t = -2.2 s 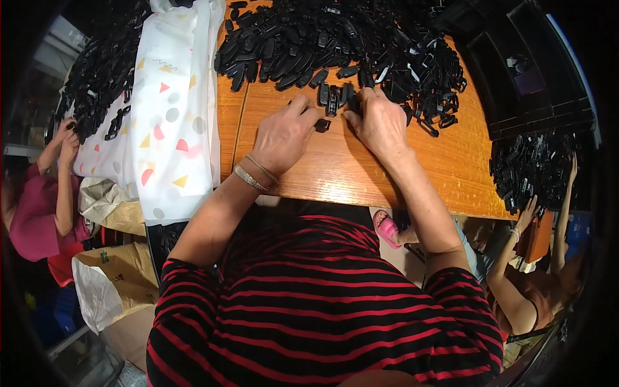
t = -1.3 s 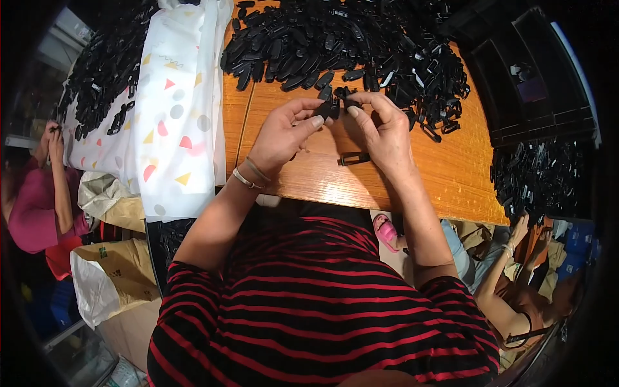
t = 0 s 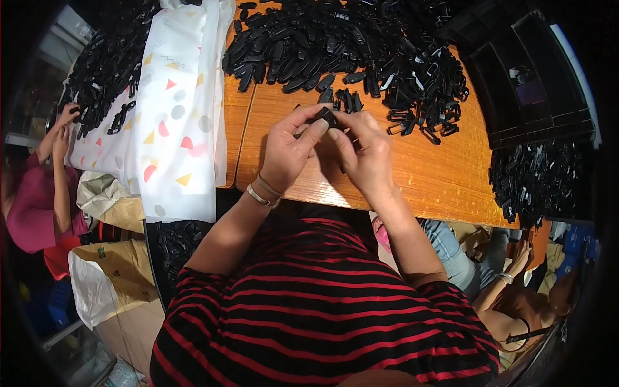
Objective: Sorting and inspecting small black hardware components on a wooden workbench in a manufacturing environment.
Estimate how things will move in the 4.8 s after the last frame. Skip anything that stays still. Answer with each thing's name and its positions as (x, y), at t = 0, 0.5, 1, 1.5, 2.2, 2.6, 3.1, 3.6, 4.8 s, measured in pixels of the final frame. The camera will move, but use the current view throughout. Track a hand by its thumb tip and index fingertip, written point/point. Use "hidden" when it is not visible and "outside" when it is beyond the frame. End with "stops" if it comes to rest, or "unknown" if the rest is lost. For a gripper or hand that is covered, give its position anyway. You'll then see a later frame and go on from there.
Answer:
black oval plastic cover: (322, 117) (308, 159) hidden hidden hidden hidden hidden hidden hidden
black plastic buckle frame: (336, 124) (313, 167) hidden hidden hidden hidden hidden hidden hidden
black oval plastic cover: hidden (307, 114) (307, 114) (308, 115) (331, 118) (328, 119) (333, 144) hidden hidden
black plastic buckle frame: (355, 161) (355, 161) (350, 164) (346, 150) (351, 122) (340, 125) (335, 151) hidden hidden
black oval plastic cover: (325, 96) (325, 96) (325, 96) (325, 96) (325, 96) (325, 96) (325, 96) (333, 97) (346, 118)
black plastic buckle frame: hidden (348, 102) (348, 102) (348, 102) (348, 102) (348, 102) (348, 102) (356, 104) (366, 128)
left hand: (323, 125)/(327, 109) (301, 142)/(314, 157) (201, 235)/(196, 233) (306, 112)/(288, 117) (327, 125)/(329, 111) (325, 127)/(329, 112) (327, 129)/(335, 138) (336, 119)/(340, 113) (345, 123)/(345, 112)
right hand: (333, 131)/(335, 114) (296, 171)/(310, 137) (356, 172)/(349, 156) (353, 154)/(351, 146) (351, 133)/(355, 121) (339, 132)/(343, 119) (317, 152)/(332, 128) (358, 116)/(365, 104) (367, 134)/(374, 126)

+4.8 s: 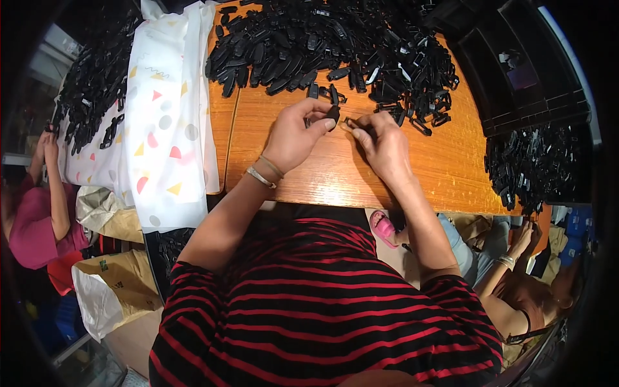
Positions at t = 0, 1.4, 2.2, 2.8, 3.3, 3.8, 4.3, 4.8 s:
black oval plastic cover: (332, 115) (327, 143) hidden hidden hidden hidden hidden hidden
black plastic buckle frame: (354, 124) (333, 148) hidden hidden hidden hidden hidden hidden
black oval plastic cover: (312, 92) (312, 92) (318, 102) (316, 111) (318, 112) (311, 110) (316, 110) (308, 111)
black plastic buckle frame: hidden hidden (344, 101) (348, 95) (347, 111) (330, 123) (333, 109) (321, 116)
black plastic buckle frame: hidden hidden hidden (344, 99) (321, 159) stops
left hand: (332, 121)/(331, 109) (324, 126)/(336, 137) (313, 99)/(317, 94) (317, 119)/(316, 108) (317, 117)/(316, 106) (313, 114)/(313, 107) (315, 115)/(316, 106) (306, 117)/(308, 102)
right hand: (356, 130)/(362, 122) (314, 153)/(325, 131) (351, 107)/(357, 99) (363, 97)/(365, 87) (355, 105)/(359, 97) (340, 128)/(341, 123) (332, 114)/(337, 105) (322, 126)/(327, 110)

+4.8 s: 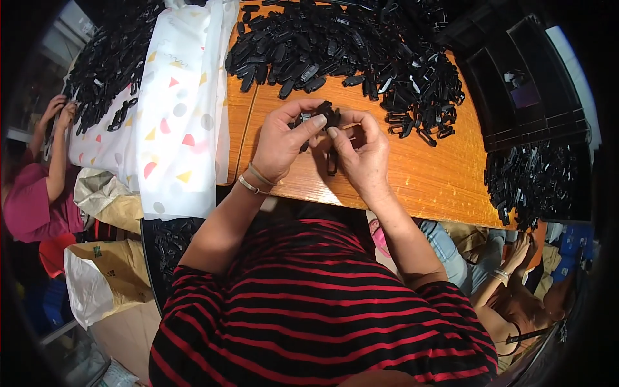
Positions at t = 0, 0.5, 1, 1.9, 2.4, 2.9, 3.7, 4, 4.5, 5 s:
black oval plastic cover: (324, 112) (327, 118) (300, 154) hidden hidden hidden hidden hidden hidden hidden
black plastic buckle frame: (335, 119) (337, 126) (309, 162) hidden hidden hidden hidden hidden hidden hidden
black plastic buckle frame: (331, 162) (331, 162) (329, 156) (327, 148) (330, 157) (328, 116) (323, 121) (320, 129) (318, 151) hidden
black oval plastic cover: hidden hidden hidden hidden hidden (309, 115) (310, 117) (310, 122) (314, 145) hidden
left hand: (321, 118)/(323, 104) (323, 127)/(325, 109) (288, 143)/(303, 139) (258, 129)/(261, 120) (283, 92)/(289, 90) (307, 122)/(307, 108) (306, 124)/(308, 110) (305, 129)/(308, 115) (308, 130)/(319, 138) (204, 229)/(198, 226)
right hand: (334, 129)/(340, 114) (333, 134)/(340, 122) (296, 164)/(299, 134) (327, 154)/(334, 146) (339, 158)/(331, 147) (335, 118)/(330, 107) (319, 130)/(324, 120) (313, 136)/(320, 125) (297, 158)/(311, 136) (409, 132)/(420, 130)

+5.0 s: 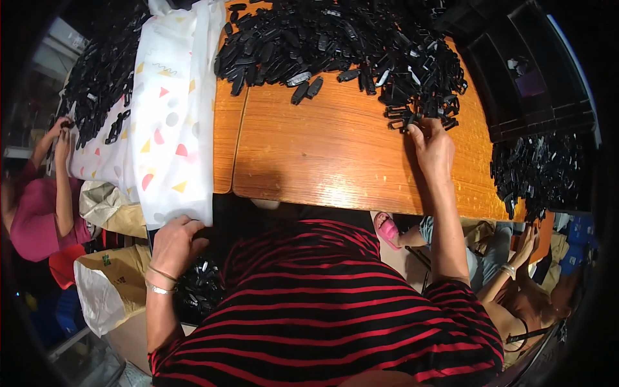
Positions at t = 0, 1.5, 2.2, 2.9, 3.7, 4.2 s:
white patterned tablecloth: (176, 123) (176, 123) (176, 123) (176, 123) (145, 135) (142, 144)
black oval plastic cover: (300, 93) (313, 111) (317, 139) (271, 145) hidden hidden
black plastic buckle frame: (416, 124) (327, 111) (323, 142) (281, 148) hidden hidden
left hand: (206, 234)/(200, 231) (309, 115)/(311, 104) (309, 127)/(317, 129) (234, 172)/(236, 153) (131, 162)/(129, 152) (149, 192)/(149, 182)
right hand: (411, 125)/(422, 123) (325, 120)/(329, 105) (306, 151)/(318, 122) (278, 155)/(275, 136) (229, 224)/(218, 212) (271, 177)/(265, 175)

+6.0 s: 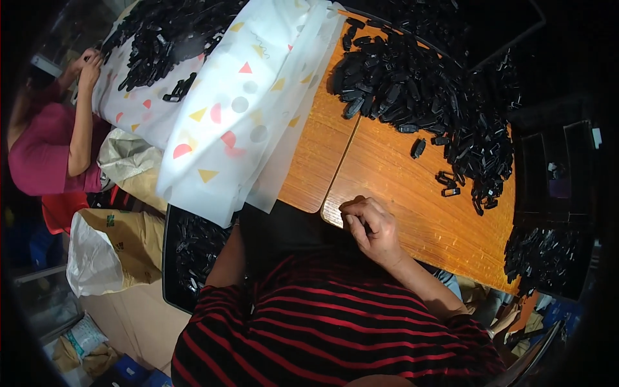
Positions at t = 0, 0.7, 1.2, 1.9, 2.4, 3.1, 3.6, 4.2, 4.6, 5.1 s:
white patterned tablecloth: (242, 111) (242, 111) (242, 111) (263, 87) (252, 78) (245, 73) (242, 78) (235, 85) (229, 78) (227, 77)
left hand: (249, 191)/(248, 187) (249, 202)/(249, 198) (280, 254)/(283, 245) (244, 135)/(242, 112) (246, 127)/(217, 87) (248, 132)/(247, 122) (225, 112)/(189, 90) (217, 106)/(211, 99) (220, 107)/(217, 105) (245, 125)/(239, 113)
right hand: (352, 214)/(350, 211) (355, 215)/(352, 211) (346, 214)/(344, 212) (341, 216)/(340, 211) (295, 165)/(294, 143) (239, 99)/(238, 94) (239, 99)/(235, 89) (240, 101)/(240, 90) (226, 96)/(224, 107) (229, 91)/(225, 97)

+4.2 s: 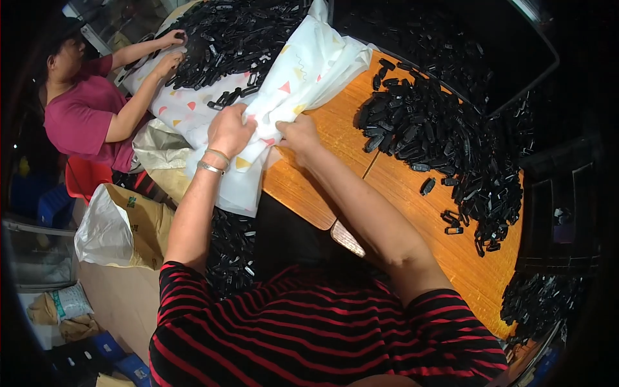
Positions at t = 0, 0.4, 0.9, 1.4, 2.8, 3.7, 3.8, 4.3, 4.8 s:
white patterned tablecloth: (274, 106) (270, 99) (268, 99) (269, 94) (289, 87) (299, 87) (309, 89) stops
left hand: (254, 121)/(249, 114) (257, 123)/(254, 121) (276, 143)/(272, 131) (248, 126)/(248, 104) (269, 147)/(266, 119) (273, 141)/(264, 111) (277, 142)/(270, 109) (290, 148)/(281, 121) (298, 152)/(299, 129)
right hand: (275, 122)/(276, 111) (264, 115)/(260, 123) (267, 110)/(261, 115) (265, 106)/(259, 104) (275, 133)/(270, 104) (326, 178)/(324, 166) (355, 195)/(355, 183) (385, 223)/(385, 212) (388, 221)/(390, 210)

